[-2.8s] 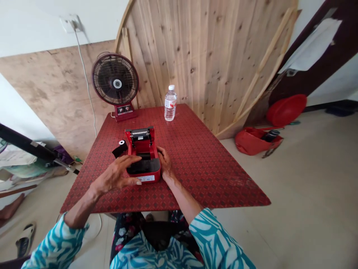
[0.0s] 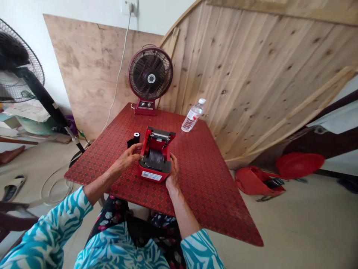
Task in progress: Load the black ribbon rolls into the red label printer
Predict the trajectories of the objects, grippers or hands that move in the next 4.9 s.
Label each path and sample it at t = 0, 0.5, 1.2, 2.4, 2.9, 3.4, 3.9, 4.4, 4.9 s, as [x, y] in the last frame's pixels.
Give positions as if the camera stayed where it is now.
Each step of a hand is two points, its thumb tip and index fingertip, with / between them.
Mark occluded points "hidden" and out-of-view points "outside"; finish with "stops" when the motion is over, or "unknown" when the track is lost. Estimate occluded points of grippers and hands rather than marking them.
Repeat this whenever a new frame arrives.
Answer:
black ribbon roll: [156, 157] [155, 153] [154, 138] [125, 141] [128, 138] [130, 136] stops
black ribbon roll: [136, 138] [136, 138] [136, 138] [136, 138] [132, 136] [156, 149] [156, 153] stops
left hand: [141, 158]/[145, 146] [156, 155]/[161, 157] [149, 140]/[154, 134] [135, 137]/[139, 135] [132, 135]/[139, 131] [159, 154]/[162, 149] [160, 155]/[161, 155] [156, 154]/[157, 155] [155, 173]/[159, 172]

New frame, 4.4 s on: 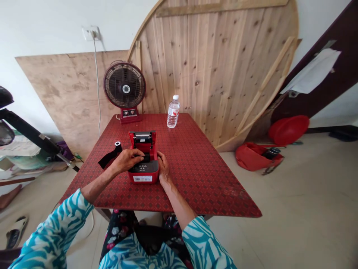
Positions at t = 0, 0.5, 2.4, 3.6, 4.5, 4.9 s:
black ribbon roll: [144, 158] [142, 157] hidden [142, 155] [142, 154] [119, 137]
left hand: [143, 158]/[144, 158] [143, 175]/[147, 173] [130, 162]/[131, 154] [145, 150]/[148, 147] [142, 159]/[145, 158] [121, 140]/[121, 132]

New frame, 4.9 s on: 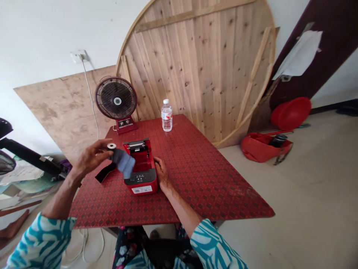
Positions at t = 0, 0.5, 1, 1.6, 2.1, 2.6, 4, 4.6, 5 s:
black ribbon roll: [110, 166] [110, 166] [110, 166] [115, 159] [117, 159] hidden [127, 190] stops
black ribbon roll: [113, 151] [123, 147] [123, 152] stops
left hand: [115, 154]/[115, 145] [124, 147]/[122, 145] [123, 152]/[122, 146] [115, 163]/[117, 158] [116, 162]/[119, 158] unknown

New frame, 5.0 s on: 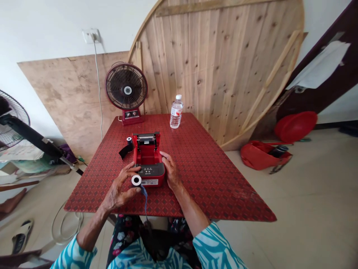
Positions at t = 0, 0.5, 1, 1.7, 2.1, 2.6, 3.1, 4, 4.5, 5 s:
black ribbon roll: [136, 181] [137, 181] [137, 181] [137, 181] [137, 182] [137, 181] [135, 180] [139, 154] [136, 156] [141, 154]
left hand: [139, 188]/[138, 178] [139, 188]/[139, 177] [140, 189]/[139, 178] [140, 189]/[139, 177] [140, 188]/[139, 177] [140, 189]/[139, 178] [139, 188]/[138, 177] [138, 161]/[141, 149] [130, 146]/[139, 150] [139, 153]/[137, 148]

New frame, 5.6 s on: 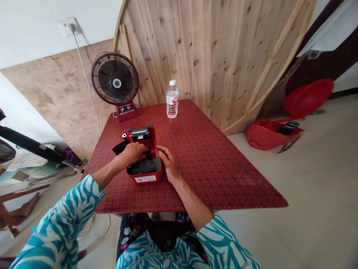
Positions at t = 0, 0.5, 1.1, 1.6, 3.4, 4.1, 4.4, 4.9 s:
black ribbon roll: [144, 155] [144, 156] [144, 156] hidden hidden [143, 158] [147, 154] [135, 143]
left hand: [144, 156]/[149, 153] [143, 175]/[143, 160] [141, 175]/[145, 174] [141, 178]/[145, 174] [131, 166]/[134, 153] [141, 159]/[147, 158] [145, 154]/[150, 152] [132, 148]/[136, 141]
right hand: [159, 152]/[156, 147] [159, 152]/[156, 147] [162, 145]/[160, 140] [158, 147]/[155, 148] [162, 155]/[160, 151] [161, 155]/[158, 150] stops

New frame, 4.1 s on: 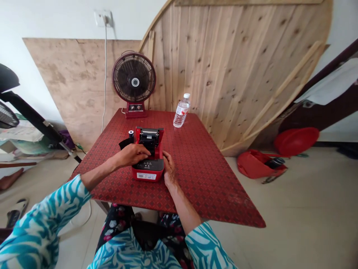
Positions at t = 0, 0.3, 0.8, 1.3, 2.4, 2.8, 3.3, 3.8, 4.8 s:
black ribbon roll: [147, 155] [149, 153] [143, 140] [119, 136] hidden hidden [122, 136] stops
black ribbon roll: [131, 136] [131, 136] [131, 136] [131, 136] [132, 133] [120, 130] [148, 150] [148, 153] [150, 152]
left hand: [145, 156]/[150, 156] [148, 153]/[152, 152] [141, 144]/[145, 138] [122, 136]/[119, 132] [133, 132]/[132, 131] [121, 127]/[122, 123] [148, 151]/[150, 150] [150, 152]/[151, 150] [144, 172]/[148, 171]
right hand: [163, 157]/[161, 152] [163, 156]/[160, 151] [162, 156]/[160, 151] [163, 156]/[160, 151] [163, 156]/[160, 151] [163, 155]/[160, 150] [162, 155]/[159, 150] [162, 155]/[159, 149] [165, 128]/[158, 128]

